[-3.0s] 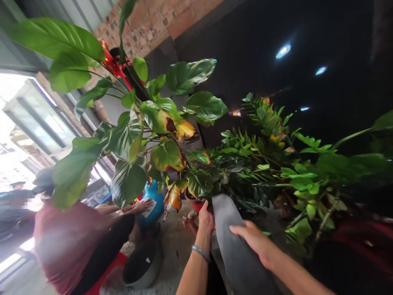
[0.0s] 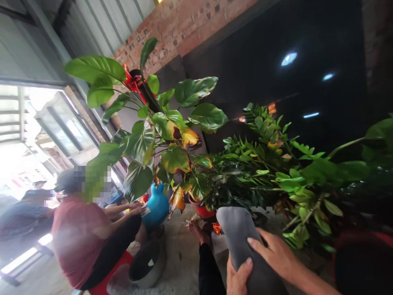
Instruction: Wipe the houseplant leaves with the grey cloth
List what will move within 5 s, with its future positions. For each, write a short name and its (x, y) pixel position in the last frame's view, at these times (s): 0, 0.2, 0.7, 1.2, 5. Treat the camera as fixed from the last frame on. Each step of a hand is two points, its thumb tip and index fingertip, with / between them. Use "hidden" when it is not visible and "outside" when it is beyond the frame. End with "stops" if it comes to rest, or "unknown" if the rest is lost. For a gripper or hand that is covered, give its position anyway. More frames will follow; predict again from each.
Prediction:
grey cloth: (246, 248) (246, 247) (240, 219) (241, 207) (237, 252)
left hand: (247, 260)/(244, 247) (249, 266)/(244, 251) (242, 210)/(238, 203) (240, 198)/(237, 193) (232, 245)/(235, 240)
right hand: (249, 234)/(247, 232) (264, 207)/(262, 198) (260, 203)/(257, 198) (265, 203)/(260, 204) (272, 209)/(265, 207)

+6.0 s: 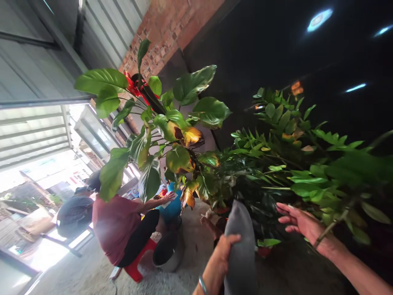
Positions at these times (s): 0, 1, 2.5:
grey cloth: (241, 247) (246, 230) (257, 227)
left hand: (240, 234)/(243, 233) (243, 208)/(240, 208) (252, 201)/(251, 199)
right hand: (284, 209)/(278, 205) (289, 207)/(277, 206) (292, 206)/(284, 206)

